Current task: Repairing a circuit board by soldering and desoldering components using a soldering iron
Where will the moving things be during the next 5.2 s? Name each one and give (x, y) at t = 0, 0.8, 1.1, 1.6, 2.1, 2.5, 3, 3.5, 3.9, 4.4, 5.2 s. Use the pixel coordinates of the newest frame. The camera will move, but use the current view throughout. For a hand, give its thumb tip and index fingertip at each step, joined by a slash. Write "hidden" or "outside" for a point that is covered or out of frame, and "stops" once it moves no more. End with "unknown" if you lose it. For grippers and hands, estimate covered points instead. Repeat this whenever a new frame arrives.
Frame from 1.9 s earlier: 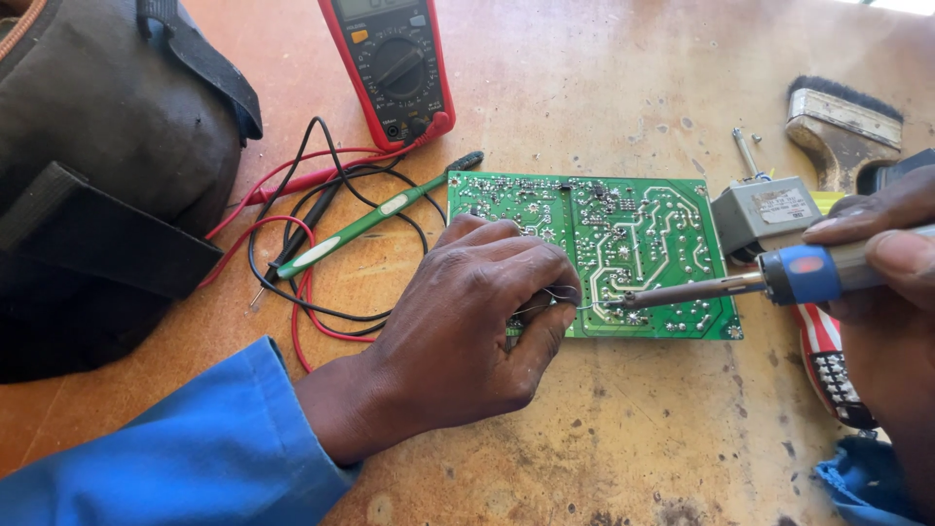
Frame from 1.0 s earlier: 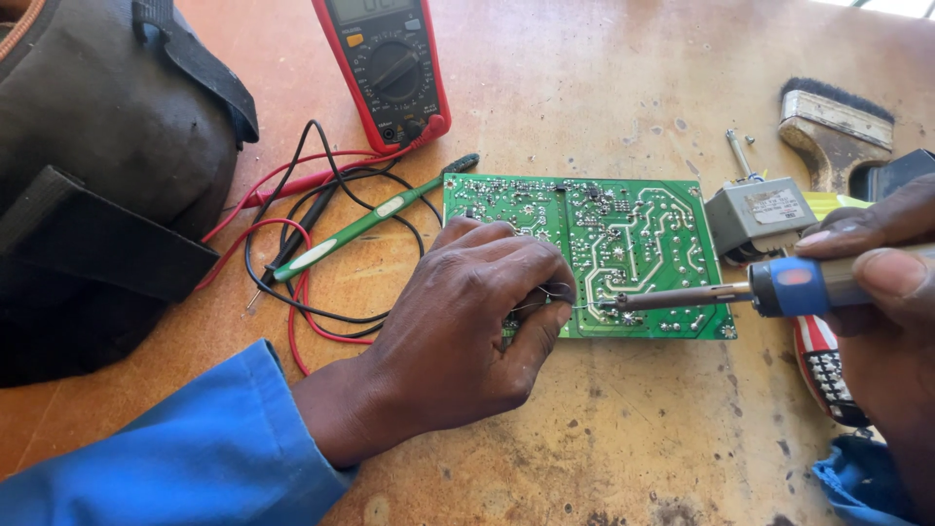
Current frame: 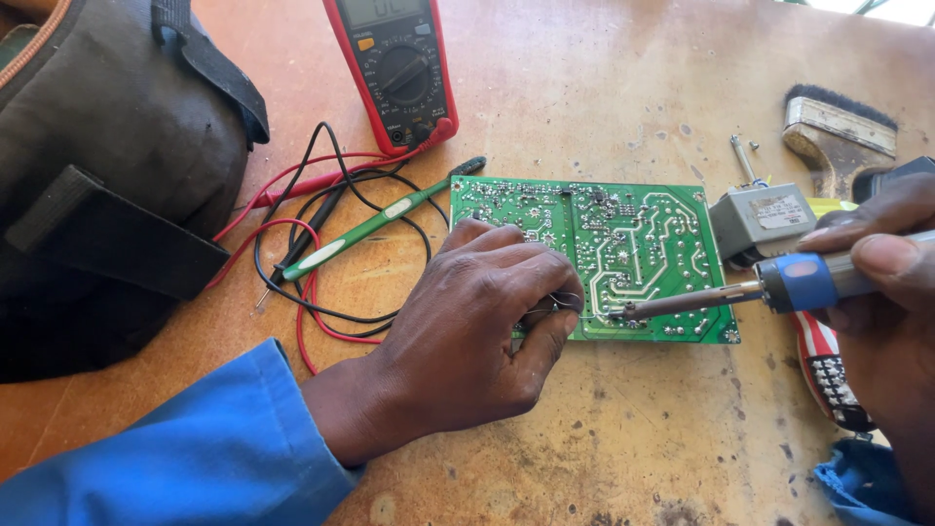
thin solder wire: (557, 301) (554, 302) (557, 302) (557, 299) (567, 313) (565, 311) (566, 311) (568, 313) (570, 313) (555, 280) (529, 253)
left hand: (573, 320)/(566, 316) (570, 320)/(562, 315) (569, 321)/(563, 316) (567, 319)/(563, 313) (573, 326)/(564, 329) (573, 325)/(566, 328) (573, 325)/(565, 329) (574, 324)/(566, 330) (574, 327)/(568, 330) (568, 300)/(562, 298) (523, 270)/(536, 269)
right hand: (828, 251)/(843, 240) (860, 239)/(824, 252) (854, 243)/(817, 252) (891, 220)/(845, 249) (870, 237)/(825, 255) (859, 236)/(818, 249) (871, 236)/(822, 251) (860, 244)/(815, 262) (858, 248)/(815, 261) (843, 269)/(882, 250) (855, 258)/(839, 245)

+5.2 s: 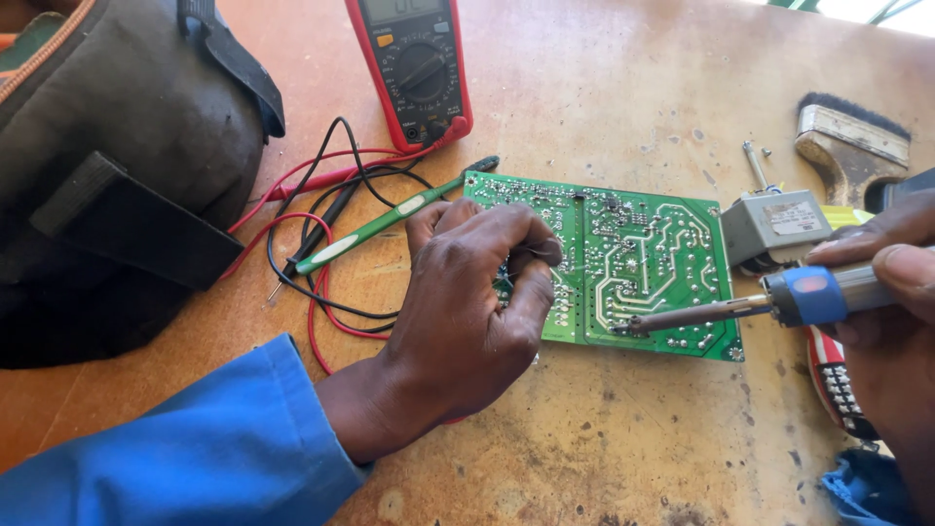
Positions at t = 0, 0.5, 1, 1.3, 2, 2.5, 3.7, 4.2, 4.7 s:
blue and grey soldering iron: (801, 297) (744, 275) (743, 284) (749, 280) (744, 280) (752, 269) (742, 283) (778, 250) (706, 296)
thin solder wire: (546, 253) (533, 250) (533, 252) (531, 256) (532, 254) (532, 251) (533, 255) (531, 248) (646, 352)
left hand: (539, 270)/(552, 269) (523, 265)/(520, 277) (523, 266)/(521, 274) (524, 266)/(523, 275) (523, 267)/(527, 274) (524, 264)/(527, 276) (525, 265)/(528, 276) (525, 264)/(531, 265) (645, 363)/(640, 350)
right hand: (875, 266)/(859, 253) (833, 258)/(781, 245) (826, 279)/(789, 260) (839, 265)/(791, 255) (821, 268)/(777, 255) (832, 252)/(777, 243) (829, 273)/(792, 259) (866, 245)/(808, 224) (676, 362)/(745, 329)

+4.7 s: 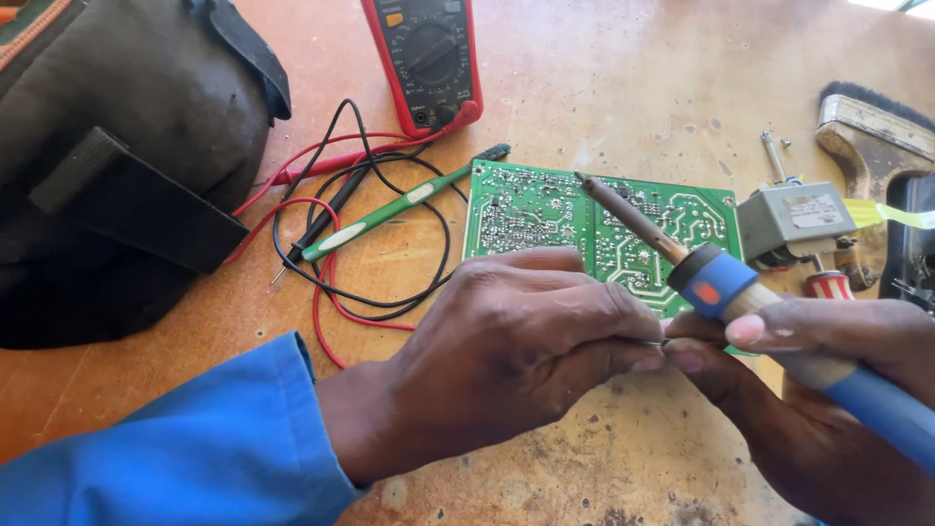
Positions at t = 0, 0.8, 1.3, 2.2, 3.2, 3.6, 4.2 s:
blue and grey soldering iron: (723, 289) (797, 246) (797, 276) (759, 293) (769, 291) (774, 294) (790, 286)
thin solder wire: (662, 345) (559, 301) (504, 278) (500, 271) stops
left hand: (664, 356)/(657, 342) (621, 290)/(574, 297) (524, 281)/(511, 281) (518, 276)/(502, 280) stops
right hand: (691, 356)/(765, 324) (806, 308)/(825, 271) (892, 269)/(836, 241) (870, 296)/(797, 267) (880, 280)/(805, 264) (886, 284)/(807, 261) (885, 275)/(828, 256)

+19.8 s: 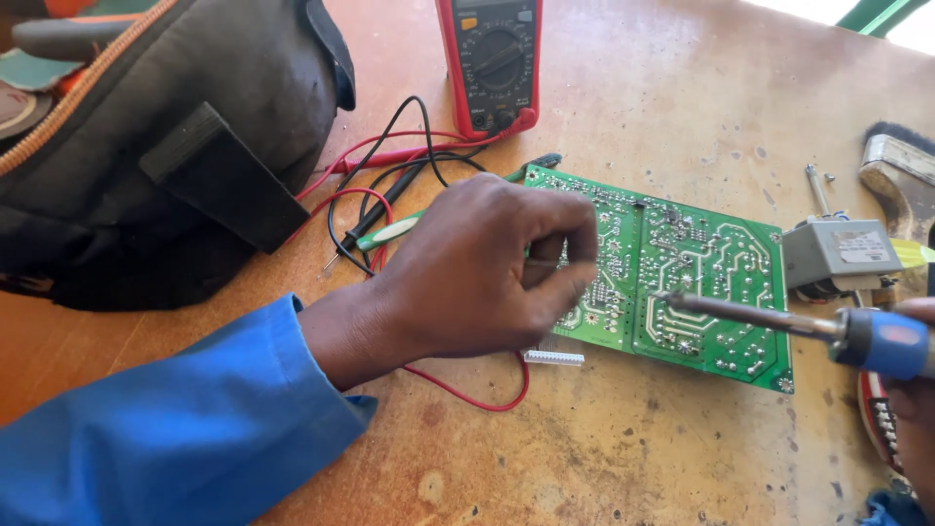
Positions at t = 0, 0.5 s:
left hand: (581, 273)/(574, 276) (507, 158)/(517, 163)

